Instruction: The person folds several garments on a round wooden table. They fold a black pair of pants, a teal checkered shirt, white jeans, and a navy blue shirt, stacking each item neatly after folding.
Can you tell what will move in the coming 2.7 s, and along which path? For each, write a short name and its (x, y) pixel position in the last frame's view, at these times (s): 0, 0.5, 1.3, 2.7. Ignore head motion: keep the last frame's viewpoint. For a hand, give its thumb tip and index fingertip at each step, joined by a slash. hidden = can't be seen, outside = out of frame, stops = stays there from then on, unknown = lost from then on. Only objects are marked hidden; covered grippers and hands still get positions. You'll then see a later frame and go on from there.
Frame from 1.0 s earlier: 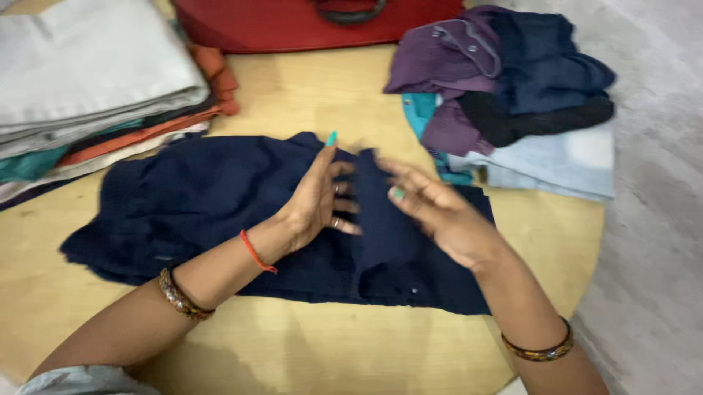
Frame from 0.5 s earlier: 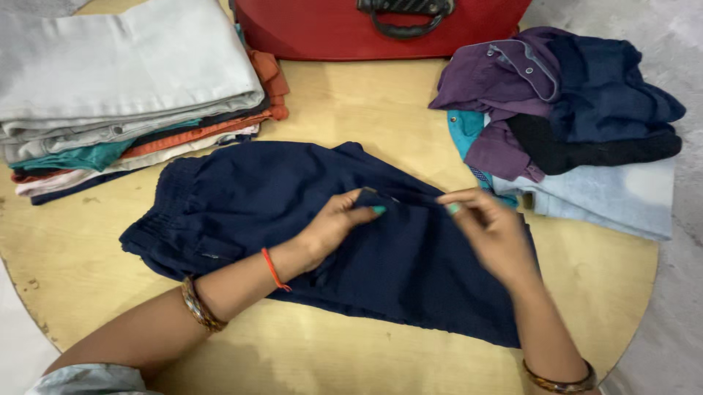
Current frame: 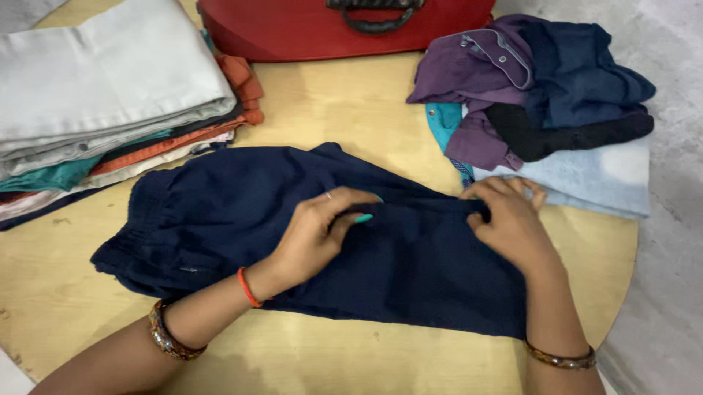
navy blue pants: (324, 239) (318, 237) (318, 234) (380, 222)
left hand: (355, 217)/(372, 197) (353, 205)/(342, 202) (332, 151)/(345, 147) (438, 256)/(430, 214)
right hand: (474, 221)/(468, 200) (509, 227)/(513, 213) (505, 229)/(508, 214) (563, 194)/(553, 174)

